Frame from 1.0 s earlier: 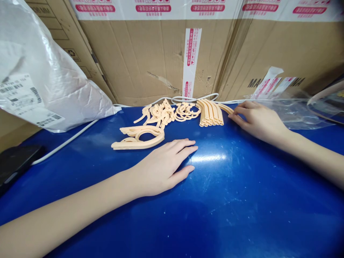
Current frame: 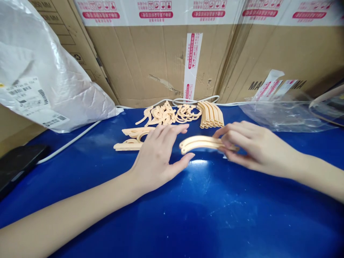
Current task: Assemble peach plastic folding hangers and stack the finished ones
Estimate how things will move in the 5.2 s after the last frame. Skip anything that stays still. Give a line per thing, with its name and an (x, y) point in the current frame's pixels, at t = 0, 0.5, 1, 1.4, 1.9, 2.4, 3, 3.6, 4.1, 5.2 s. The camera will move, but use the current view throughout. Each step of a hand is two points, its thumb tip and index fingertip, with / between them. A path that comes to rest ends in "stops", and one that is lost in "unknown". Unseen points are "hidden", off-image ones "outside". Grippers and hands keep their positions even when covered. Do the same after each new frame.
peach curved hanger arm: (203, 145) (202, 160) (202, 163) (203, 164) (205, 166) (204, 166) (204, 166) (206, 169) (210, 176) (211, 175)
peach curved hanger arm: (203, 139) (202, 155) (203, 158) (203, 159) (203, 160) (202, 160) (202, 160) (203, 163) (207, 169) (207, 168)
peach hanger hook: hidden hidden hidden hidden hidden (193, 110) (191, 100) (181, 137) (178, 145) (178, 152)
left hand: (192, 153)/(189, 130) (188, 159)/(185, 157) (190, 163)/(184, 160) (190, 164)/(185, 162) (190, 167)/(186, 163) (190, 167)/(185, 162) (190, 167)/(184, 162) (192, 169)/(185, 165) (195, 176)/(186, 172) (146, 121)/(136, 125)
right hand: (224, 150)/(227, 149) (216, 164)/(219, 165) (217, 166)/(217, 167) (215, 169)/(216, 168) (211, 123)/(209, 124) (194, 113)/(196, 114) (192, 113)/(193, 114) (189, 148)/(188, 151) (188, 159)/(186, 157) (187, 161)/(187, 158)

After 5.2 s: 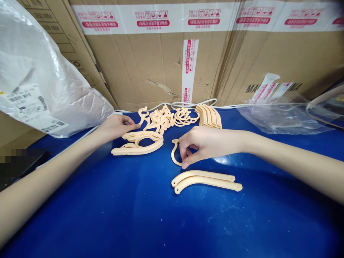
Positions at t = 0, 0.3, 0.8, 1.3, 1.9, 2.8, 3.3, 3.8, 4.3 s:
peach S-shaped hanger piece: (142, 118) (139, 109) (177, 124) (192, 125) (209, 145) stops
peach S-shaped hanger piece: hidden hidden hidden hidden (151, 126) (181, 119) (204, 151) stops
left hand: (144, 126)/(134, 130) (141, 118)/(135, 124) (167, 133)/(161, 141) (151, 123)/(147, 124) (152, 128)/(148, 128) (167, 131)/(160, 137) (181, 158)/(179, 167) (186, 161)/(180, 168) (193, 163)/(182, 163)
right hand: (183, 167)/(184, 164) (183, 137)/(185, 136) (186, 117)/(185, 114) (200, 121)/(201, 119) (217, 141)/(210, 134) (220, 147)/(214, 139) (222, 150)/(216, 144) (223, 150)/(217, 145) (224, 149)/(216, 143)

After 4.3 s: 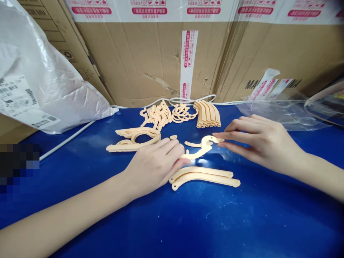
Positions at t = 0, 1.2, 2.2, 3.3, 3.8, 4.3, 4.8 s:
peach hanger hook: (174, 139) (174, 139) (174, 139) (174, 139) (179, 160) (179, 155) (179, 149)
left hand: (191, 159)/(179, 159) (191, 166)/(192, 148) (191, 169)/(193, 148) (190, 166)/(194, 152) (177, 157)/(188, 154) (178, 155)/(175, 157) (180, 153)/(178, 153)
right hand: (223, 144)/(214, 138) (224, 145)/(222, 144) (225, 145)/(222, 145) (224, 145)/(220, 141) (222, 142)/(220, 138) stops

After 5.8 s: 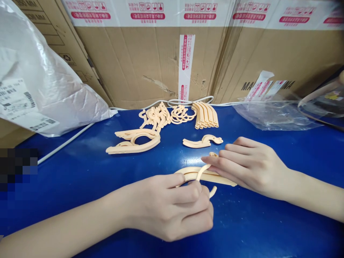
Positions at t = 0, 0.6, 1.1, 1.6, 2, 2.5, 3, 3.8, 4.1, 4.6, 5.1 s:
peach curved hanger arm: (204, 177) (204, 177) (207, 182) (204, 165) (184, 160) (160, 163) (180, 156) (175, 157) (179, 157) (183, 158) (185, 157)
peach hanger hook: (200, 176) (213, 130) (212, 139) (214, 130) (214, 130) (214, 129) (212, 131) (203, 120) (200, 122) (197, 125) (194, 128)
left hand: (199, 210)/(201, 205) (191, 175)/(182, 175) (191, 189)/(182, 184) (186, 150)/(180, 152) (176, 136)/(176, 142) (173, 129)/(174, 144) (188, 159)/(176, 168) (182, 161)/(172, 168) (181, 163)/(173, 170) (183, 164)/(181, 167) (182, 163)/(184, 164)
right hand: (213, 167)/(208, 161) (212, 151)/(218, 155) (209, 159)/(211, 160) (211, 150)/(214, 157) (211, 150)/(216, 156) (211, 150)/(215, 157) (210, 151)/(212, 159) (199, 136)/(199, 114) (197, 138)/(192, 133) (198, 139)/(195, 133) (197, 140)/(194, 140)

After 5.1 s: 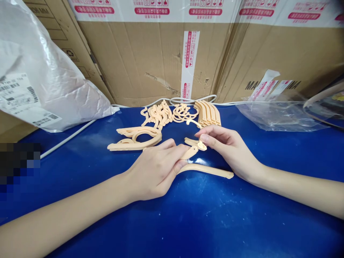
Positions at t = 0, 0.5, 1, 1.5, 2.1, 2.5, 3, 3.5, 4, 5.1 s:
peach curved hanger arm: (187, 155) (192, 157) (186, 149) (186, 150) (187, 150) (188, 150) (188, 151) (188, 151) (187, 151) (163, 166)
peach curved hanger arm: (203, 168) (203, 168) (203, 168) (203, 168) (203, 168) (203, 168) (203, 168) (203, 168) (203, 168) (189, 168)
peach hanger hook: (198, 125) (199, 128) (205, 122) (205, 122) (206, 120) (208, 119) (209, 120) (208, 121) (209, 122) (191, 121)
left hand: (184, 161)/(186, 162) (188, 161)/(190, 157) (183, 156)/(189, 149) (186, 155)/(186, 151) (185, 156)/(186, 147) (184, 156)/(185, 146) (183, 156)/(187, 146) (184, 157)/(187, 145) (183, 157)/(188, 146) (184, 143)/(187, 156)
right hand: (200, 138)/(198, 138) (199, 138)/(200, 142) (201, 136)/(199, 135) (200, 138)/(197, 140) (200, 139)/(200, 143) (200, 140)/(200, 143) (201, 139)/(201, 143) (200, 140)/(200, 144) (199, 142)/(199, 145) (189, 171)/(196, 166)

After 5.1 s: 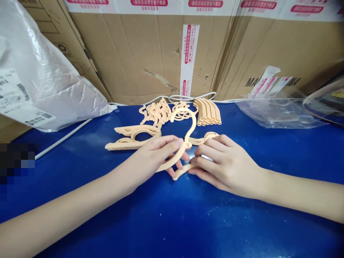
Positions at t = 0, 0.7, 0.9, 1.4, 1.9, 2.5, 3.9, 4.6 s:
peach curved hanger arm: (164, 166) (157, 173) (157, 172) (153, 175) (154, 175) (153, 178) (155, 179) (153, 160)
peach curved hanger arm: (191, 167) (192, 165) (193, 165) (196, 159) (197, 154) (197, 157) (196, 158) (201, 156)
peach hanger hook: (193, 118) (182, 123) (182, 125) (179, 127) (183, 131) (183, 128) (185, 128) (190, 137)
left hand: (186, 141)/(188, 156) (183, 146)/(181, 155) (184, 147)/(184, 150) (182, 146)/(187, 142) (185, 143)/(188, 142) (187, 147)/(190, 143) (187, 149)/(192, 152) (189, 160)/(180, 165)
right hand: (191, 170)/(197, 165) (196, 166)/(195, 170) (199, 163)/(195, 169) (195, 165)/(200, 164) (197, 158)/(197, 155) (197, 160)/(199, 159) (197, 162)/(205, 166) (194, 162)/(203, 159)

